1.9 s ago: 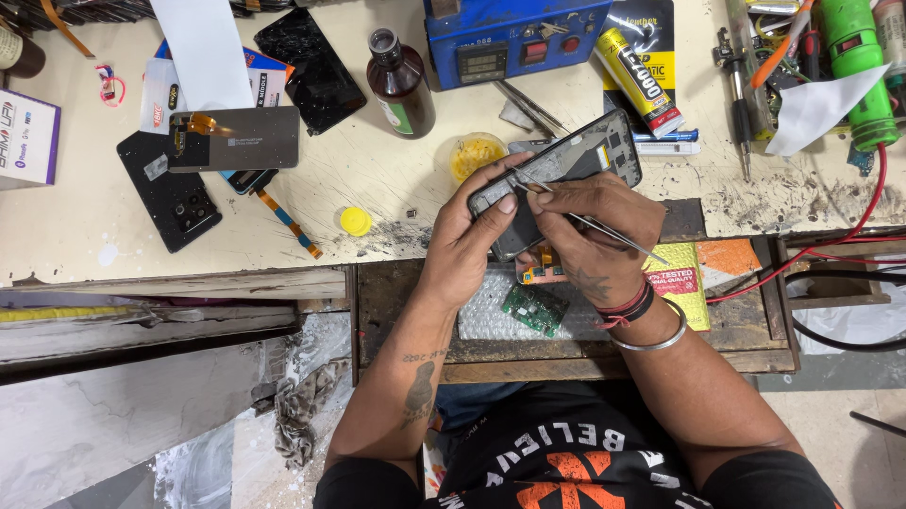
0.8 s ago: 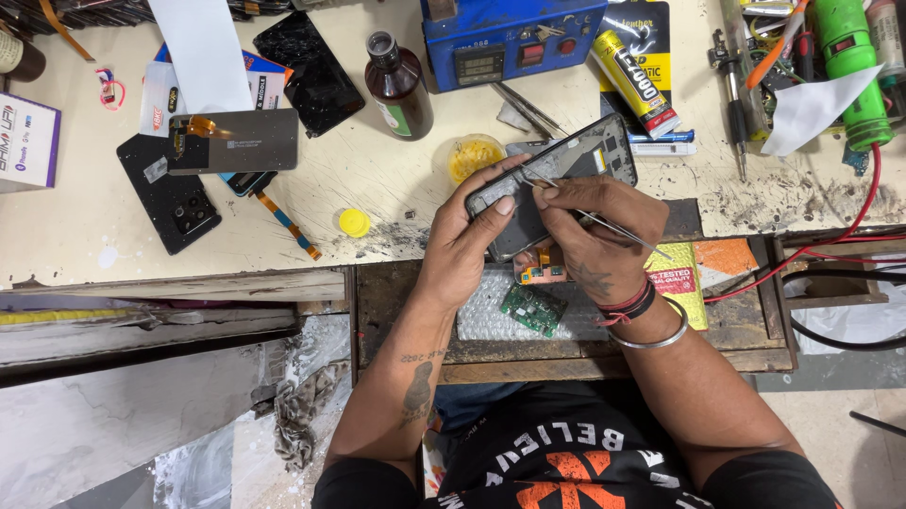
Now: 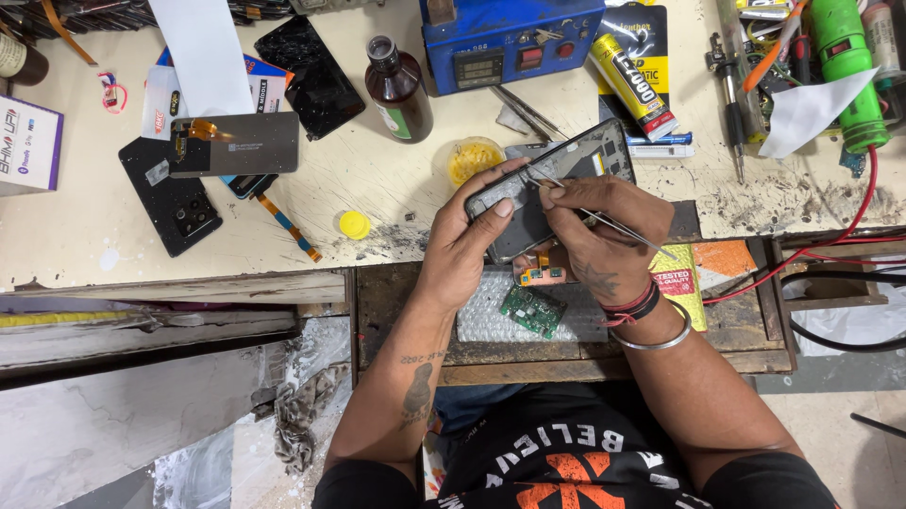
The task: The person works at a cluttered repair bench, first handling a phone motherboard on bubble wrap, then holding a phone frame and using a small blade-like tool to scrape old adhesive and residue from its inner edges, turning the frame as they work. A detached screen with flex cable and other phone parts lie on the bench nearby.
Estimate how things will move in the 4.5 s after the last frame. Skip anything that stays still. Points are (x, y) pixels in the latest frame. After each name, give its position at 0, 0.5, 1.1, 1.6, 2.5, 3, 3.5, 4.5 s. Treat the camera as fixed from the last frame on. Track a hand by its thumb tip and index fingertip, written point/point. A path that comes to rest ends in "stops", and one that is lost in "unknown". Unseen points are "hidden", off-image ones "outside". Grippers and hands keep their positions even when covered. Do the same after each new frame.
right hand: (539, 198)/(550, 202) (541, 198)/(550, 203) (539, 199)/(546, 206) (538, 207)/(545, 203) (553, 194)/(554, 202) (548, 195)/(555, 201) (562, 188)/(576, 188) (554, 188)/(558, 196)

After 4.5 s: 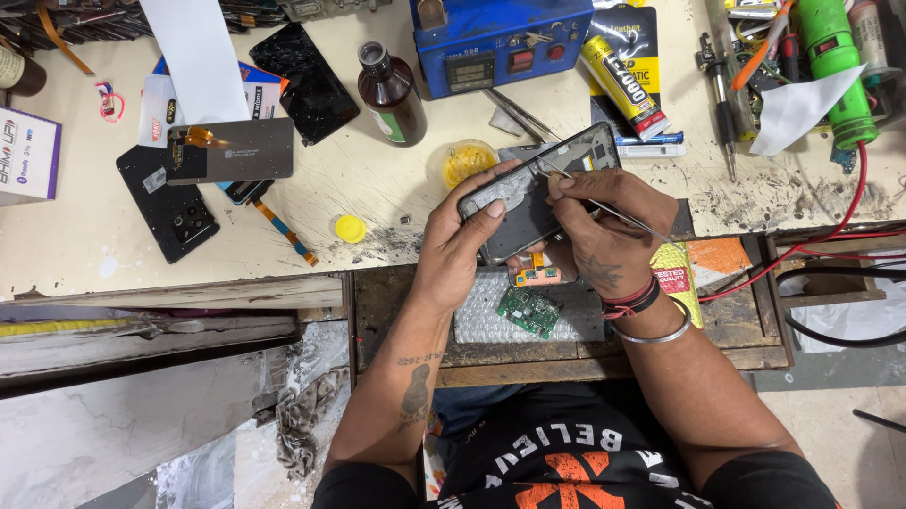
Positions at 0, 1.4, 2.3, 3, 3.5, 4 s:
dark phone frame: (541, 192) (537, 195) (530, 208) stops
long metal tweezers: (609, 211) (650, 213) (641, 212) stops
left hand: (502, 203)/(512, 167) (491, 200)/(502, 176) (481, 203)/(491, 183) stops
right hand: (548, 189)/(552, 197) (592, 173)/(606, 176) (585, 181)/(599, 188) stops

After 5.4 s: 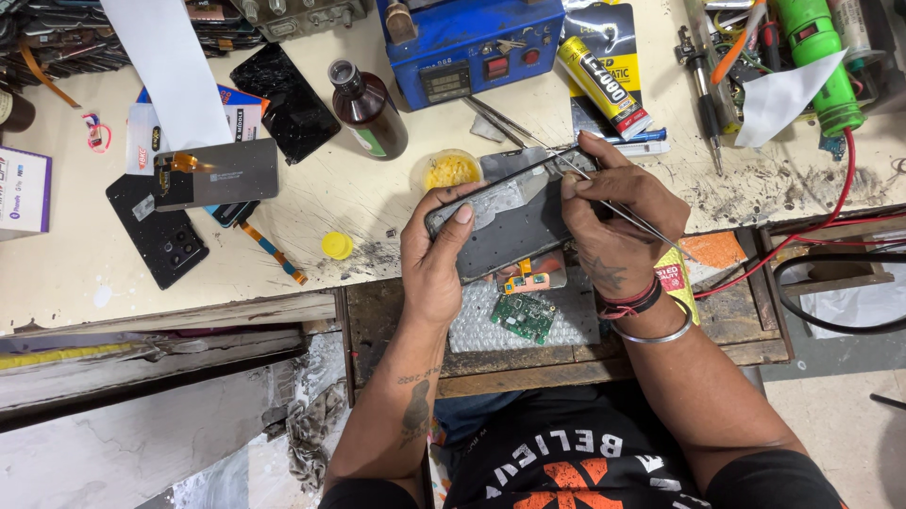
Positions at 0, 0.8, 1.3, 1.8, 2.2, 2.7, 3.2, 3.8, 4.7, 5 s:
dark phone frame: (514, 213) (514, 213) (513, 213) (516, 215) (517, 215) (558, 249) (598, 380) (598, 393) (591, 394) (590, 389)
long metal tweezers: (623, 211) (628, 211) (628, 211) (635, 207) (641, 205) (682, 207) (685, 344) (681, 358) (674, 358) (673, 355)
left hand: (466, 210)/(472, 190) (466, 211)/(471, 190) (466, 210)/(472, 189) (468, 210)/(474, 190) (466, 212)/(474, 191) (517, 253)/(523, 230) (588, 347)/(571, 361) (594, 353)/(564, 380) (590, 351)/(569, 374) (592, 345)/(569, 369)
right hand: (571, 178)/(584, 192) (574, 177)/(587, 191) (577, 175)/(589, 190) (585, 167)/(597, 182) (594, 164)/(611, 171) (618, 179)/(632, 178) (627, 321)/(643, 320) (628, 337)/(642, 335) (625, 339)/(637, 335) (625, 336)/(634, 334)

